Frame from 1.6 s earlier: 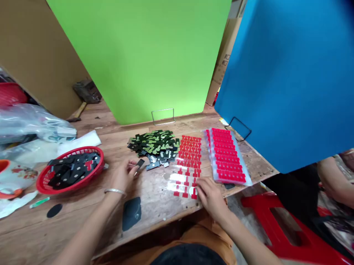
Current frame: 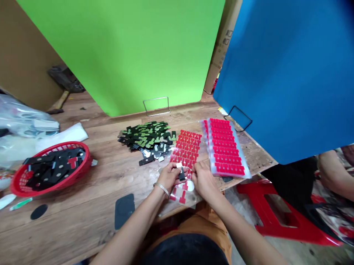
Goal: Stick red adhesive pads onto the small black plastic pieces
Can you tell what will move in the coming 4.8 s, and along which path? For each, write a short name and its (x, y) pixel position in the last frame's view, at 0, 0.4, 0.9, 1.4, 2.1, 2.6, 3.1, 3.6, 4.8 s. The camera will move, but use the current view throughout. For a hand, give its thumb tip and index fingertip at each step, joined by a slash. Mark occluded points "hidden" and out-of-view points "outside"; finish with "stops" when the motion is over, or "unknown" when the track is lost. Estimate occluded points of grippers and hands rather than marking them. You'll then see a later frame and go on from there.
small black plastic piece: (182, 174) (182, 175) (172, 181) (168, 186) (168, 185) (169, 183) (169, 185) (170, 187) (167, 186)
red adhesive pad: (191, 172) (196, 174) (177, 182) (173, 184) (173, 184) (173, 183) (172, 184) (172, 183) (169, 183)
left hand: (184, 168)/(181, 167) (184, 168)/(180, 167) (177, 189)/(175, 179) (173, 193)/(175, 182) (173, 193)/(175, 181) (172, 188)/(174, 180) (173, 188)/(174, 180) (174, 188)/(175, 181) (168, 189)/(170, 181)
right hand: (195, 173)/(192, 172) (200, 174)/(199, 173) (177, 184)/(180, 181) (173, 187)/(176, 184) (173, 187)/(175, 184) (173, 187)/(174, 185) (178, 181)/(176, 183) (177, 181)/(177, 184) (170, 177)/(169, 185)

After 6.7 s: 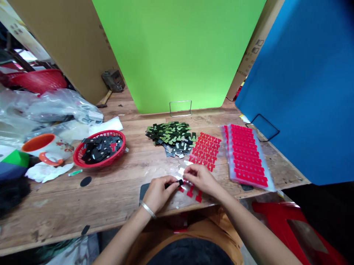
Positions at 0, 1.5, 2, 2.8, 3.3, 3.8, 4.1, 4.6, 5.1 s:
small black plastic piece: (178, 183) (185, 150) (181, 157) (183, 180) (182, 180) (182, 178) (182, 178) (183, 180) (184, 180)
red adhesive pad: hidden (192, 160) (196, 167) (188, 179) stops
left hand: (179, 184)/(179, 186) (188, 152)/(188, 152) (184, 159)/(183, 157) (188, 185)/(186, 176) (187, 186)/(187, 177) (187, 182)/(188, 175) stops
right hand: (186, 175)/(185, 177) (195, 160)/(194, 160) (196, 169)/(200, 168) (187, 181)/(188, 179) (187, 181)/(188, 179) (188, 181)/(187, 179) (188, 182)/(186, 180) (191, 176)/(190, 178) (190, 176)/(189, 177)

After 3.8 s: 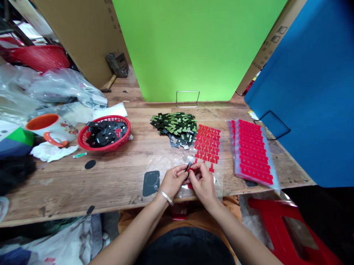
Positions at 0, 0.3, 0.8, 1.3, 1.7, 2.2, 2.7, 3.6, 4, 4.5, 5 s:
small black plastic piece: (188, 169) (187, 168) (188, 170) (189, 170) (190, 168) (174, 167) (117, 135) hidden hidden hidden hidden
small black plastic piece: hidden hidden hidden hidden hidden hidden hidden (171, 131) (187, 163) (176, 161) (171, 167)
red adhesive pad: (190, 170) (190, 169) (191, 169) (191, 168) (192, 165) (176, 165) (116, 131) hidden hidden hidden hidden
left hand: (192, 173)/(193, 167) (192, 171)/(191, 166) (193, 172)/(192, 168) (193, 172)/(192, 167) (193, 171)/(192, 164) (175, 169)/(177, 164) (132, 139)/(130, 133) (174, 132)/(171, 130) (182, 164)/(180, 157) (177, 167)/(178, 168) (167, 169)/(170, 170)
right hand: (192, 172)/(192, 170) (193, 173)/(191, 171) (196, 167)/(195, 169) (195, 167)/(194, 168) (195, 164)/(201, 155) (190, 164)/(185, 170) (194, 171)/(190, 175) (199, 175)/(195, 181) (196, 168)/(195, 158) (178, 181)/(175, 185) (182, 173)/(174, 162)

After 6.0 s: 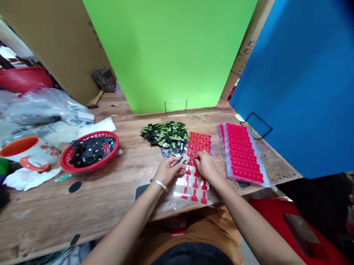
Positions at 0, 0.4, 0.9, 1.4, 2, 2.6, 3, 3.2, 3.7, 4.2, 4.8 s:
small black plastic piece: (179, 161) (183, 153) (183, 153) (186, 161) (183, 176) (185, 175) stops
red adhesive pad: (194, 160) (194, 157) (195, 159) (196, 164) (187, 177) (188, 176) (188, 176) (188, 175) (188, 172) stops
left hand: (186, 163)/(181, 161) (188, 154)/(185, 154) (187, 154)/(185, 153) (186, 165)/(184, 162) (189, 181)/(186, 171) (189, 182)/(187, 172) (190, 181)/(188, 171) (189, 179)/(188, 171) stops
right hand: (197, 159)/(196, 160) (197, 159)/(195, 158) (198, 159)/(196, 159) (198, 167)/(201, 166) (189, 178)/(191, 176) (191, 178)/(192, 176) (190, 178)/(191, 176) (190, 177)/(191, 176) (194, 173)/(193, 174) (194, 172)/(193, 173) (193, 172)/(194, 168)

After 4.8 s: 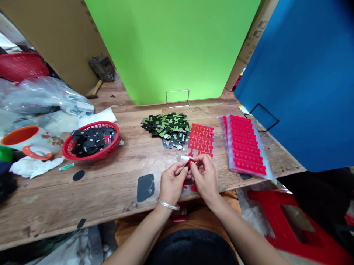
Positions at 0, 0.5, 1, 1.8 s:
small black plastic piece: (188, 165) (180, 171) (85, 142) hidden
red adhesive pad: (191, 161) (182, 169) (95, 139) hidden
left hand: (190, 168)/(189, 162) (182, 173)/(182, 174) (98, 140)/(91, 132) (166, 138)/(163, 136)
right hand: (194, 163)/(195, 159) (183, 169)/(182, 178) (187, 170)/(185, 165) (199, 167)/(195, 167)

